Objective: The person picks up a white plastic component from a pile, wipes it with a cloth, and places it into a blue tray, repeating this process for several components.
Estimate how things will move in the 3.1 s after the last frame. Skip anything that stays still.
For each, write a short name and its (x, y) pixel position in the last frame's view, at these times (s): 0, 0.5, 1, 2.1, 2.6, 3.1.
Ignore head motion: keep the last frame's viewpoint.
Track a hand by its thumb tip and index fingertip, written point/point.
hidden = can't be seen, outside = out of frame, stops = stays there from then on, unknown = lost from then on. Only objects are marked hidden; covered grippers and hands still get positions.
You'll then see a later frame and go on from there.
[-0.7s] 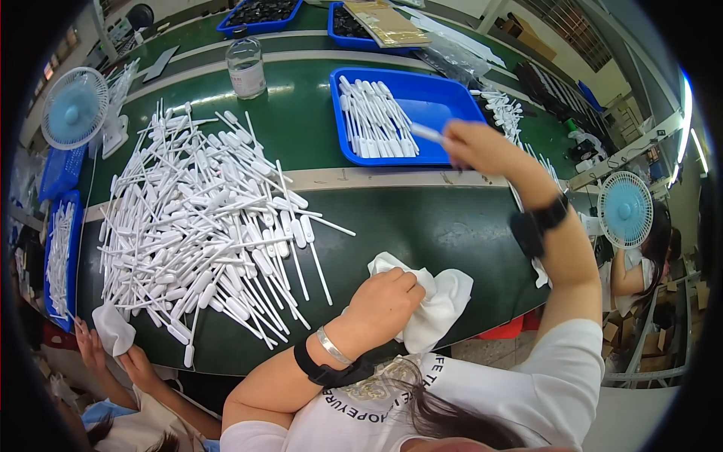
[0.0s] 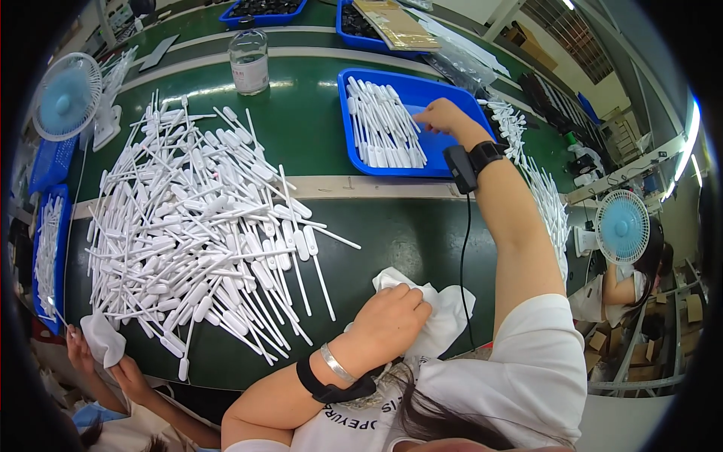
white plastic stick with a wide head: (401, 116) (432, 116) (453, 292) (439, 290) stops
left hand: (414, 322)/(419, 316) (415, 308)/(419, 292) (436, 318)/(432, 313) unknown
right hand: (415, 118)/(425, 126) (464, 149)/(462, 149) (486, 262)/(476, 256) (458, 266)/(444, 268) stops

